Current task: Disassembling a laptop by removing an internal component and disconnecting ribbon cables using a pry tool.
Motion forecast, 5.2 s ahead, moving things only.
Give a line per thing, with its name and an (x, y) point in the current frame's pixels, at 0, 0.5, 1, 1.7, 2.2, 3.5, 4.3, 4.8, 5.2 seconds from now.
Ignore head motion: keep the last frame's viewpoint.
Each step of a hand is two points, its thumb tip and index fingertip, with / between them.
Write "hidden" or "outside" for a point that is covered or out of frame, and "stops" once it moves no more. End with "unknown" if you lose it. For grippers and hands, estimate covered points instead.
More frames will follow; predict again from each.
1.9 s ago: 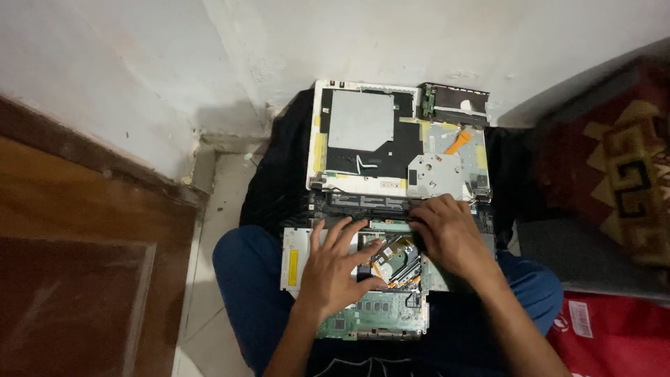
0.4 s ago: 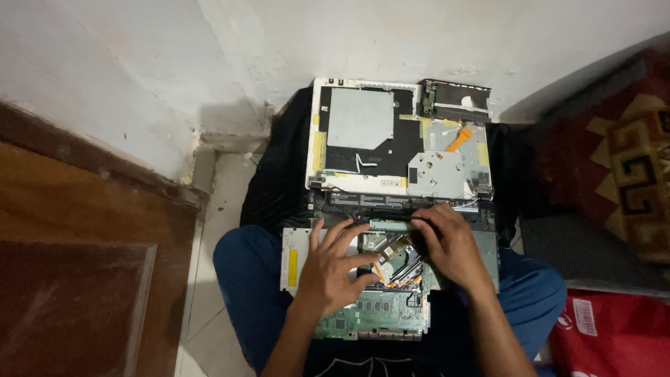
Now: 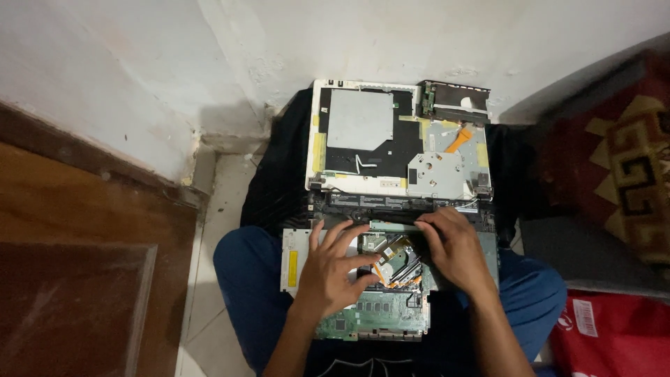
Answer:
thin black pry tool: (408, 222) (453, 236) (469, 265) (461, 272) (459, 273) (408, 318) (338, 277) (358, 245) (365, 246)
left hand: (378, 281)/(377, 264) (378, 278)/(376, 264) (381, 283)/(379, 264) (402, 256)/(401, 238) (381, 267)/(396, 252) (381, 275)/(377, 274) (363, 292)/(374, 307) (359, 250)/(348, 247) (361, 253)/(350, 251)
right hand: (420, 227)/(420, 223) (483, 248)/(472, 249) (518, 291)/(503, 304) (505, 286)/(498, 304) (505, 287)/(497, 305) (431, 310)/(438, 313) (375, 330)/(384, 314) (390, 273)/(399, 269) (376, 285)/(391, 268)

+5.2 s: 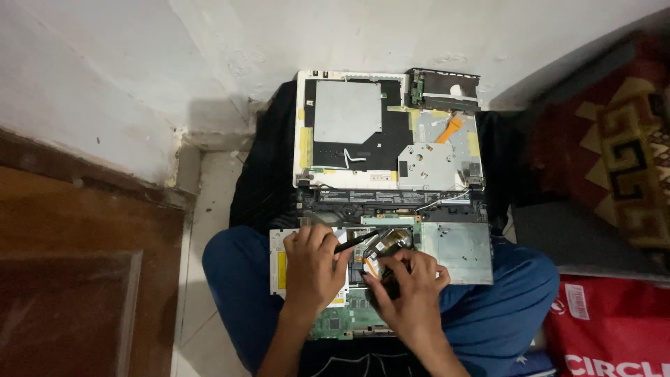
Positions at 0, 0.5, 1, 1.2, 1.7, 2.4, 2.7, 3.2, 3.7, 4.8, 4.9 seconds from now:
right hand: (366, 282)/(381, 263) (366, 278)/(384, 257) (369, 275)/(384, 256) (369, 276)/(379, 257) (369, 276)/(383, 257) (368, 277)/(383, 257) (369, 277)/(387, 260) (367, 282)/(378, 261) (368, 287)/(385, 258) (378, 275)/(386, 259) (377, 274)/(384, 263)

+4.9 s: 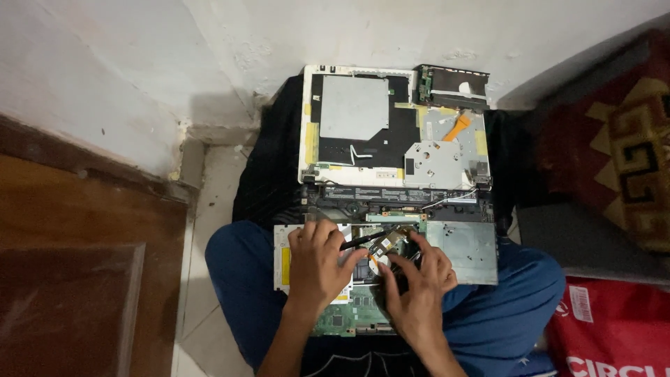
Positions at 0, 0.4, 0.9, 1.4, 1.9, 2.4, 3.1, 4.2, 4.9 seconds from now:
left hand: (365, 250)/(343, 247) (364, 249)/(342, 247) (365, 249)/(341, 245) (365, 250)/(343, 247) (364, 249)/(343, 245) (365, 249)/(342, 248) (365, 249)/(342, 246) (382, 240)/(344, 242) (381, 240)/(343, 246)
right hand: (380, 271)/(387, 260) (380, 268)/(386, 265) (383, 266)/(389, 270) (379, 269)/(389, 264) (368, 278)/(385, 260) (368, 273)/(387, 259) (380, 268)/(387, 248) (381, 268)/(386, 259) (384, 265)/(408, 244)

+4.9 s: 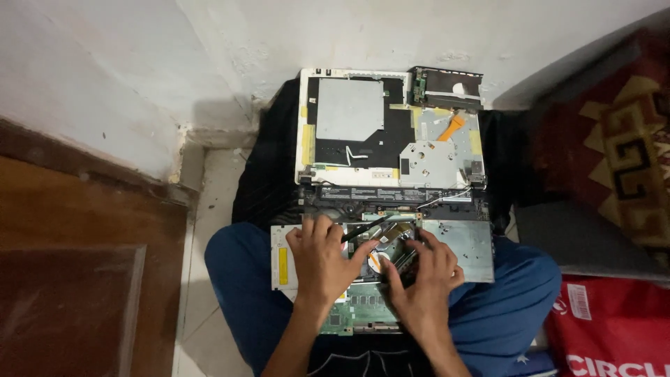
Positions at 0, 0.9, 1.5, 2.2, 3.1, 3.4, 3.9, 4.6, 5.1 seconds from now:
silver optical disc drive: (348, 258) (349, 258) (341, 253) (340, 252) (341, 259) (351, 269) (354, 273) (355, 276) (352, 268)
thin black pry tool: (360, 230) (343, 233) (422, 245) (379, 174) (400, 183) stops
left hand: (379, 240)/(342, 247) (350, 239)/(339, 246) (398, 291)/(397, 269) (331, 285)/(317, 266) (279, 266)/(279, 254) (279, 269)/(281, 252) (279, 274)/(282, 257) (278, 277)/(282, 260) (273, 277)/(277, 251)
right hand: (383, 266)/(406, 244) (386, 263)/(413, 237) (417, 255)/(404, 250) (392, 184)/(391, 168) (404, 279)/(419, 253) (398, 289)/(399, 267) (398, 291)/(400, 280) (393, 292)/(398, 286) (399, 289)/(403, 286)

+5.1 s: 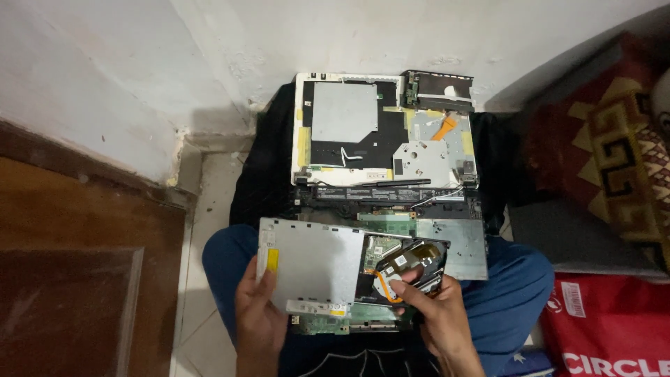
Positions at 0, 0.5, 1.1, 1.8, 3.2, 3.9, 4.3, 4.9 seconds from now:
silver optical disc drive: (350, 267) (357, 263) (326, 271) (327, 264) (330, 265) (334, 265) (336, 266) (318, 257)
left hand: (271, 276)/(276, 251) (310, 280)/(309, 266) (331, 303)/(331, 264) (331, 286)/(322, 250) (337, 289)/(343, 273) (341, 293)/(344, 277) (344, 290)/(347, 273) (329, 286)/(329, 273)
right hand: (397, 287)/(401, 284) (399, 292)/(404, 288) (386, 321)/(380, 306) (423, 328)/(400, 291) (393, 310)/(390, 275) (396, 290)/(390, 272) (385, 290)/(385, 274) (377, 315)/(377, 295)

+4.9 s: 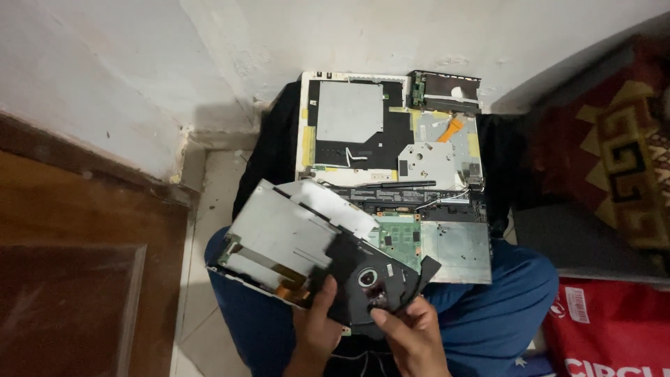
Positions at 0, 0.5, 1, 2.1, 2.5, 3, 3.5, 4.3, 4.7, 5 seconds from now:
silver optical disc drive: (319, 258) (323, 260) (323, 260) (320, 249) (418, 218) (386, 251) (377, 247) (365, 254) (361, 257) (358, 261)
left hand: (330, 287)/(331, 273) (332, 289)/(332, 268) (331, 285)/(332, 262) (345, 287)/(346, 274) (386, 301)/(384, 247) (352, 279)/(358, 273) (349, 268)/(354, 293) (372, 305)/(343, 278) (377, 312)/(341, 275) (376, 314)/(338, 280)
right hand: (379, 317)/(379, 297) (380, 308)/(378, 299) (382, 304)/(377, 295) (360, 320)/(367, 284) (420, 290)/(411, 263) (436, 304)/(417, 282) (434, 298)/(414, 287) (433, 292)/(428, 258) (438, 293)/(433, 262) (440, 296)/(433, 269)

